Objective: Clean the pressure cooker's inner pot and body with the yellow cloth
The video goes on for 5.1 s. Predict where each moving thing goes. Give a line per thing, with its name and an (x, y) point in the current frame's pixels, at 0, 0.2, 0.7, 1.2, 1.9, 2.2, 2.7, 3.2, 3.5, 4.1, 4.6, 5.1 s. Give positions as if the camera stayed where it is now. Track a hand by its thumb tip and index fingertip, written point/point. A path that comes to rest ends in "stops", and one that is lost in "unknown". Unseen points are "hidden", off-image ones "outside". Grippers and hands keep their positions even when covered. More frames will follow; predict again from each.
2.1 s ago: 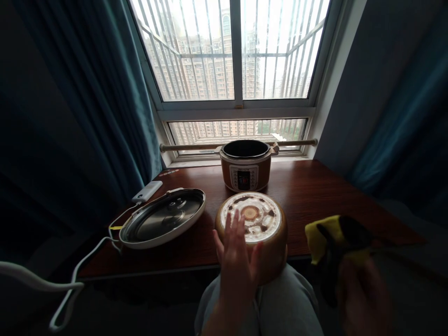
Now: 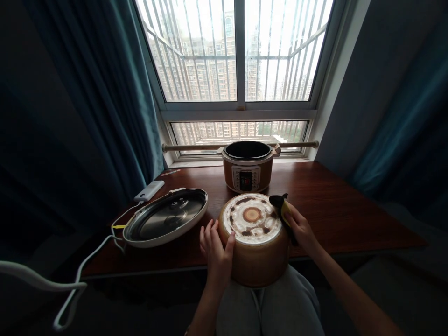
yellow cloth with dark trim: (283, 213) (274, 230) (245, 244) (242, 240) (254, 198) (242, 195) (224, 221) (238, 238) (233, 234) (241, 201) (247, 216) (251, 245)
left hand: (230, 232)/(220, 222) (230, 233)/(220, 222) (209, 243)/(204, 221) (245, 245)/(246, 229) (253, 196)/(254, 189) (243, 191)/(245, 194) (219, 224)/(218, 213) (237, 245)/(240, 228) (232, 238)/(237, 223) (240, 198)/(243, 193) (259, 222)/(267, 212) (261, 260)/(271, 236)
right hand: (284, 213)/(278, 203) (273, 241)/(264, 227) (233, 262)/(231, 235) (277, 225)/(268, 212) (279, 230)/(266, 217) (278, 229)/(266, 217) (278, 229)/(266, 217) (278, 230)/(266, 219) (279, 230)/(266, 219) (279, 231)/(266, 220) (279, 230)/(265, 220) (279, 227)/(268, 216)

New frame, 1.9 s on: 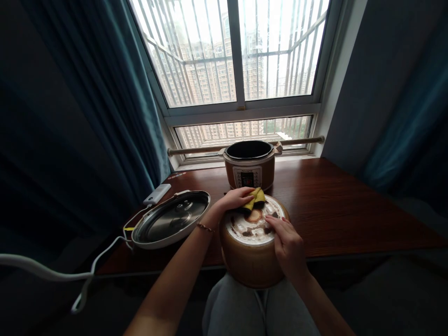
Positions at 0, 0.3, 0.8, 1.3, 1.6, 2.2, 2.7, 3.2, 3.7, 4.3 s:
yellow cloth with dark trim: (255, 199) (243, 196) (224, 222) (237, 240) (231, 235) (241, 202) (245, 217) (248, 247) (247, 251) (271, 217)
left hand: (253, 196)/(254, 190) (243, 192)/(246, 195) (218, 226)/(218, 214) (236, 247)/(239, 230) (231, 240)/(235, 225) (240, 199)/(243, 193) (257, 224)/(266, 213) (259, 262)/(269, 238) (222, 221)/(223, 208) (226, 220)/(223, 214)
right hand: (278, 231)/(265, 218) (277, 230)/(265, 218) (277, 230)/(265, 218) (277, 231)/(265, 220) (278, 231)/(265, 220) (278, 232)/(264, 221) (278, 232)/(264, 221) (278, 229)/(267, 217) (243, 269)/(239, 243) (265, 224)/(264, 211)

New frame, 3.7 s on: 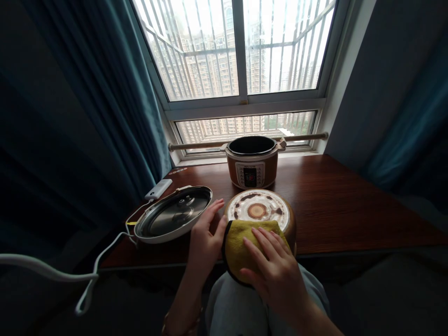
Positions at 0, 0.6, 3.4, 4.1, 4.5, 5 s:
yellow cloth with dark trim: (252, 247) (276, 214) (269, 241) (283, 225) (274, 232) (265, 242)
right hand: (248, 265)/(245, 240) (270, 221)/(269, 208) (270, 259)/(258, 248) (291, 234)/(283, 224) (274, 248)/(266, 237) (263, 260)/(252, 250)

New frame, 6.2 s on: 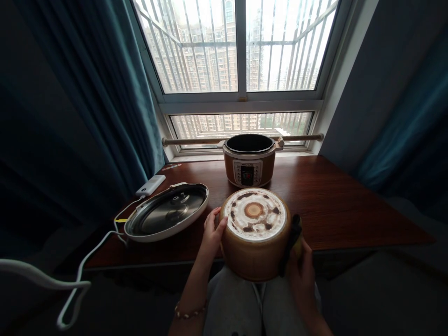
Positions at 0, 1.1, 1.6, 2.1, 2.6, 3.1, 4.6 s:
yellow cloth with dark trim: (293, 245) (254, 251) (245, 250) (244, 211) (244, 186) hidden (270, 273)
left hand: (225, 217)/(223, 209) (215, 258)/(212, 235) (244, 256)/(223, 233) unknown
right hand: (291, 254)/(297, 239) (249, 277)/(235, 266) (280, 239)/(275, 222) (277, 241)/(270, 233) (278, 241)/(270, 233) (277, 242)/(270, 234) (273, 287)/(268, 269)

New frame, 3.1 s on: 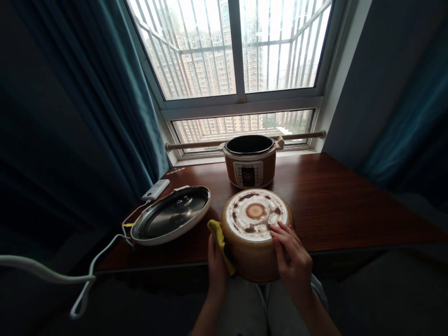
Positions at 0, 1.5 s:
right hand: (277, 243)/(270, 235) (274, 288)/(268, 270)

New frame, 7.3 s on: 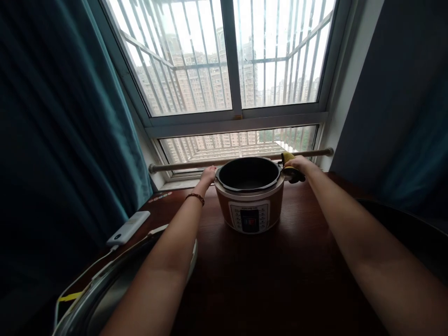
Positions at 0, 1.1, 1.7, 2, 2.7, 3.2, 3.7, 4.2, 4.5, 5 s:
yellow cloth with dark trim: (291, 166) hidden (324, 197) (325, 185) (302, 290) (312, 209) (253, 179) (279, 192) (309, 227) (239, 282)
brown and white pressure cooker body: (250, 195) (269, 272) (266, 258) (266, 261) (265, 261) (262, 262) (265, 263) (265, 264) (264, 264) (269, 275)
left hand: (214, 167)/(219, 171) (197, 214)/(207, 213) (198, 213)/(206, 209) (198, 213)/(205, 208) (198, 213)/(204, 208) (197, 214)/(205, 208) (197, 214)/(204, 208) (197, 213)/(205, 209) (197, 214)/(205, 209) (192, 207)/(196, 201)

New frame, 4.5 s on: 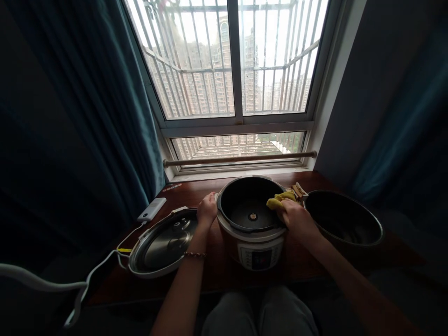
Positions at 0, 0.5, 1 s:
yellow cloth with dark trim: (279, 201) (240, 224) (242, 232)
left hand: (212, 195)/(216, 193) (212, 189)/(212, 186) (260, 227)/(257, 227)
right hand: (280, 209)/(277, 206) (229, 228)/(233, 227) (276, 206)/(268, 203)

